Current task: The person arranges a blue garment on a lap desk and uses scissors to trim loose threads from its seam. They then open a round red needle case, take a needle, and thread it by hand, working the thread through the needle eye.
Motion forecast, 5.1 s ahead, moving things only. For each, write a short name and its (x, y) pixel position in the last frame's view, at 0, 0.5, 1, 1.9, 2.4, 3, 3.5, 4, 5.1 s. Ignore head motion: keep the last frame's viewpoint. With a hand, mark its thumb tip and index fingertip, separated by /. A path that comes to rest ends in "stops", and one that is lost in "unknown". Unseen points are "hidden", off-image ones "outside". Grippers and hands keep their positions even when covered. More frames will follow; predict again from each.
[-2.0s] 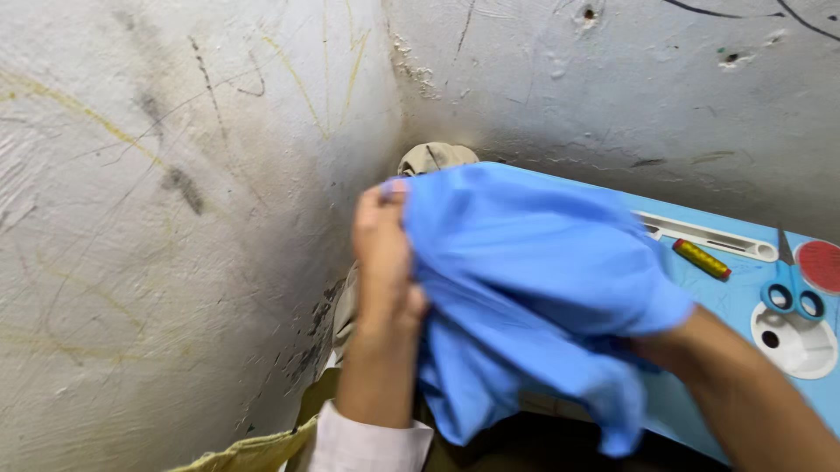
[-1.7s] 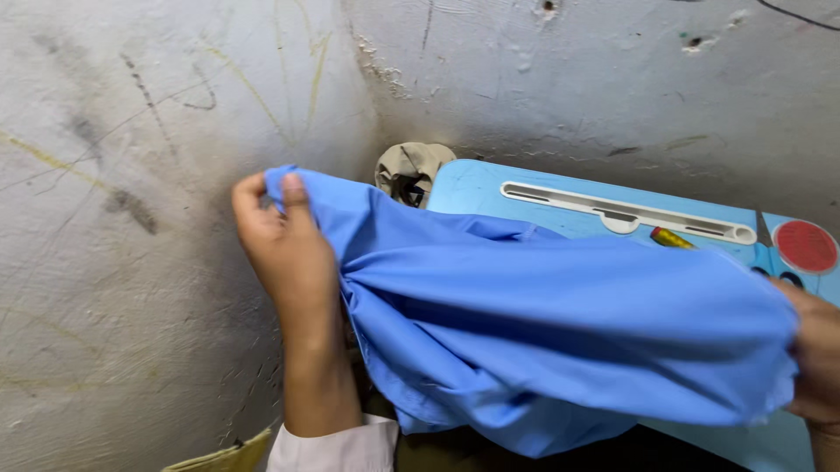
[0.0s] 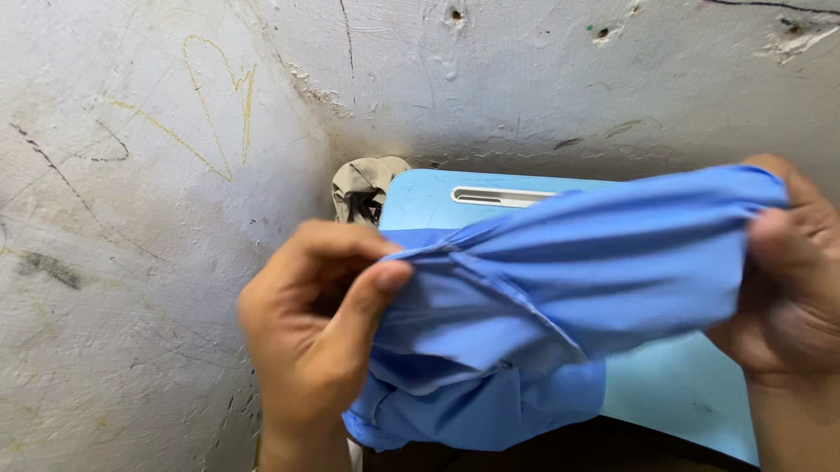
blue garment: (525, 302) (473, 343) (473, 343) (469, 337) (470, 298) (473, 329) (479, 344) (460, 309) (447, 149)
left hand: (395, 263)/(383, 250) (460, 336)/(476, 269) (465, 274)/(468, 280) (444, 260)/(438, 259) (383, 297)/(378, 282) (459, 245)/(436, 236) (486, 294)/(515, 271) (355, 255)/(366, 221) (319, 139)/(323, 125)
right hand: (726, 228)/(692, 217) (515, 298)/(518, 257) (534, 298)/(535, 288) (546, 287)/(548, 264) (584, 253)/(591, 234) (553, 335)/(545, 322) (540, 285)/(538, 260) (565, 188)/(568, 188) (548, 86)/(570, 45)

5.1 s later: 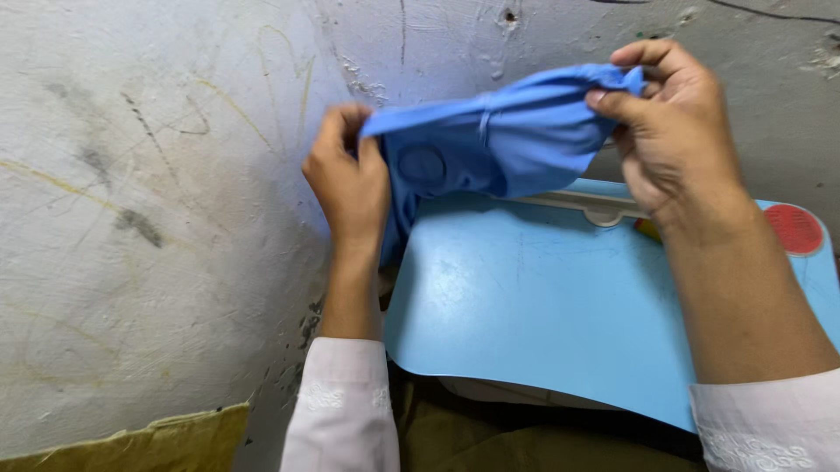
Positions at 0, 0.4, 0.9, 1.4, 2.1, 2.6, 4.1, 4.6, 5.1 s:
blue garment: (486, 144) (456, 242) (464, 232) (453, 258) (448, 243) stops
left hand: (364, 128)/(369, 114) (441, 295)/(438, 285) (468, 278)/(469, 274) (455, 340)/(436, 319) (501, 300)/(494, 292) (492, 295)/(484, 287) (436, 330)/(439, 307) (467, 321)/(452, 304) (485, 307)/(477, 297)
right hand: (590, 88)/(615, 51) (589, 284)/(583, 260) (590, 290)/(597, 273) (594, 297)/(597, 271) (615, 290)/(618, 264) (640, 254)/(646, 239) (649, 216)/(659, 196) (531, 317)/(535, 283) (587, 296)/(577, 269)

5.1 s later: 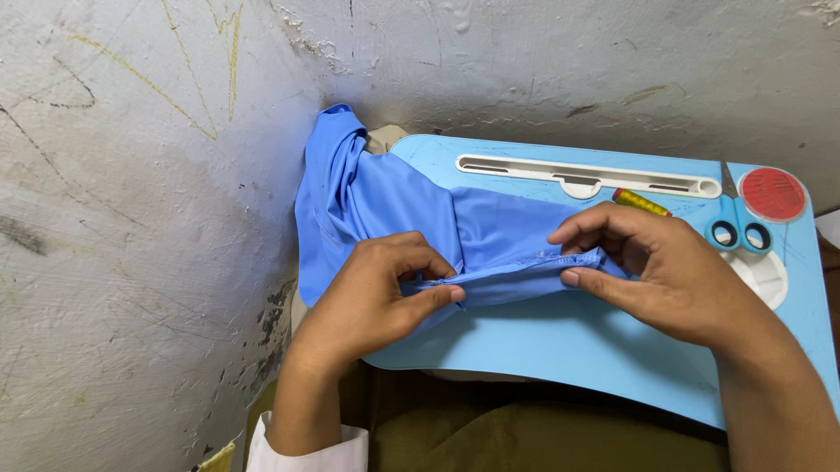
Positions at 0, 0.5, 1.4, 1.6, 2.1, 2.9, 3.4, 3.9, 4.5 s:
blue garment: (420, 223) (414, 219) (402, 223) (404, 223) (406, 202) (395, 205) (402, 226) (410, 214) (399, 221)
left hand: (459, 296)/(450, 284) (456, 276)/(452, 280) (507, 248)/(507, 254) (507, 251)/(504, 257) (456, 229)/(461, 232) (452, 234)/(454, 241) (510, 246)/(503, 243) (510, 259)/(506, 255) (491, 235)/(487, 238)
right hand: (568, 277)/(557, 248) (589, 266)/(577, 238) (558, 290)/(545, 232) (561, 283)/(549, 235) (557, 272)/(551, 249) (558, 274)/(552, 250) (553, 276)/(546, 244) (542, 275)/(538, 251) (709, 247)/(757, 232)

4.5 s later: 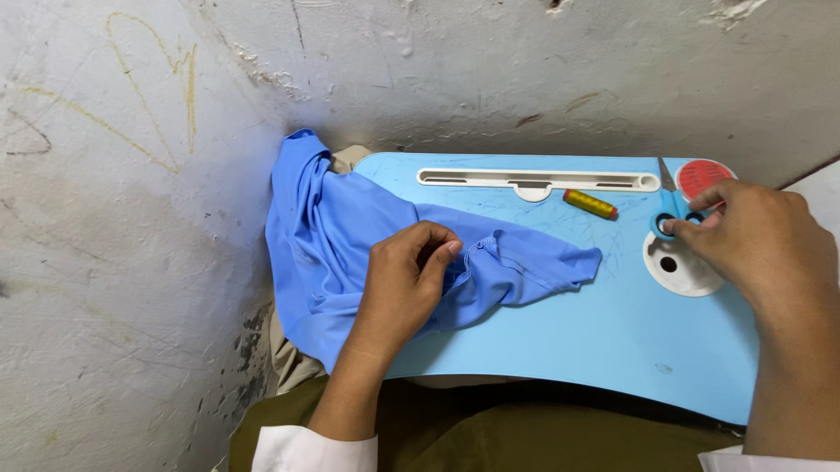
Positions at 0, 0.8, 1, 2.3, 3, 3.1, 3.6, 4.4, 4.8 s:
blue garment: (367, 236) (380, 243) (379, 243) (375, 251) (375, 252) (376, 252) (377, 252) (368, 246) (417, 270)
blue-handled scissors: (672, 205) (615, 259) (522, 313) (495, 290) stops
left hand: (457, 242)/(454, 246) (463, 242)/(462, 251) (462, 242)/(461, 251) (469, 245)/(466, 259) (469, 245)/(464, 259) (469, 246)/(465, 261) (470, 249)/(467, 263) (447, 232)/(445, 240) (400, 213)/(405, 218)
right hand: (665, 236)/(706, 218) (631, 272)/(620, 246) (544, 349)/(521, 321) (519, 299)/(500, 315) (521, 301)/(498, 314) (523, 293)/(500, 315) (516, 295)/(498, 314) (521, 293)/(501, 312) (517, 296)/(494, 308)

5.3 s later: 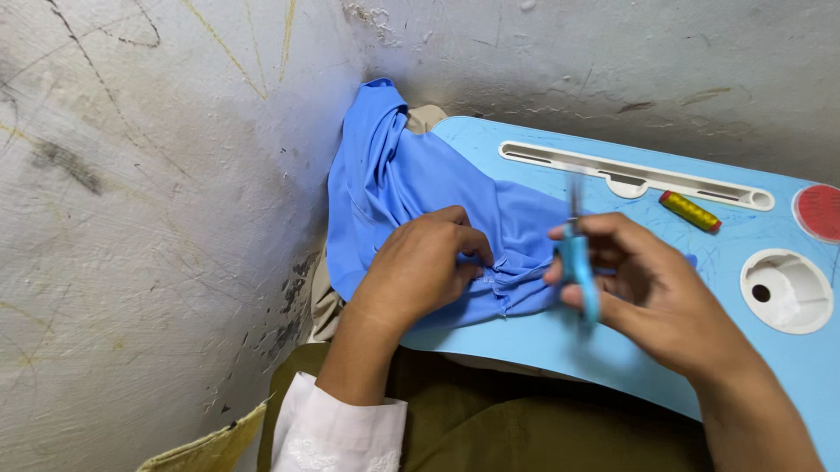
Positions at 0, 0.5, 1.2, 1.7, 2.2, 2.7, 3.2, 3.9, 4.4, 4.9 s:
blue garment: (440, 203) (446, 201) (462, 225) (463, 225) (462, 225) (463, 229) (461, 228) (462, 228) (455, 227) (515, 232)
blue-handled scissors: (575, 249) (551, 268) (570, 292) (562, 318) (556, 327) (552, 327) (548, 330) (547, 331) (608, 301) (727, 246)
left hand: (477, 273)/(486, 262) (477, 255)/(469, 245) (484, 332)/(485, 320) (484, 328)/(484, 314) (483, 335)/(487, 326) (480, 341)/(485, 331) (480, 342)/(485, 332) (481, 343)/(486, 333) (468, 314)/(467, 307) (515, 196)/(550, 145)
right hand: (568, 299)/(556, 244) (567, 319)/(551, 257) (598, 335)/(584, 277) (600, 352)/(562, 300) (595, 365)/(557, 311) (592, 371)/(552, 312) (584, 372)/(550, 316) (583, 373)/(546, 315) (639, 341)/(617, 286) (718, 282)/(750, 245)

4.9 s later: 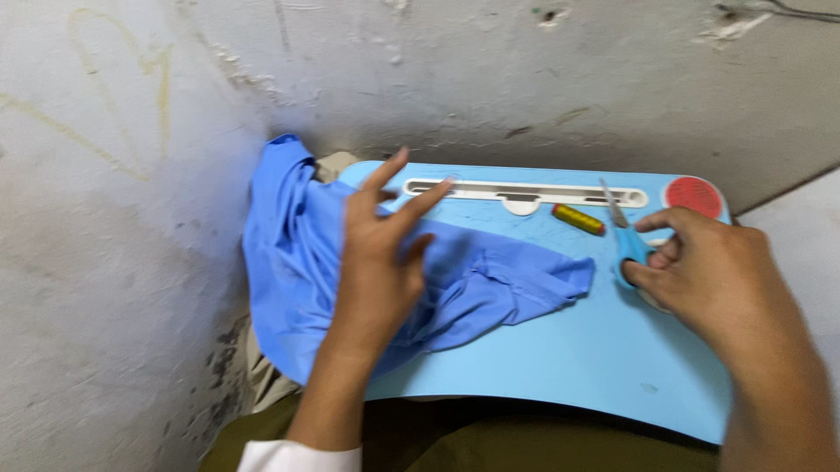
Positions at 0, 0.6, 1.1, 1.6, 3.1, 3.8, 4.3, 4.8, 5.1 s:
blue garment: (427, 269) (386, 258) (374, 247) (364, 251) (348, 263) (347, 257) (375, 244) (381, 254) (390, 261)
left hand: (423, 233)/(438, 184) (401, 360)/(400, 324) (403, 305)/(398, 299) (428, 289)/(432, 279) (448, 305)/(444, 292) (438, 294)/(436, 284) (417, 279)/(423, 272) (392, 308)/(418, 296) (405, 312)/(412, 304)
right hand: (629, 275)/(648, 236) (618, 274)/(631, 257) (497, 300)/(488, 242) (479, 290)/(482, 286) (468, 301)/(470, 300) (461, 299)/(464, 295) (542, 295)/(532, 272) (625, 288)/(657, 259) (636, 273)/(653, 244)

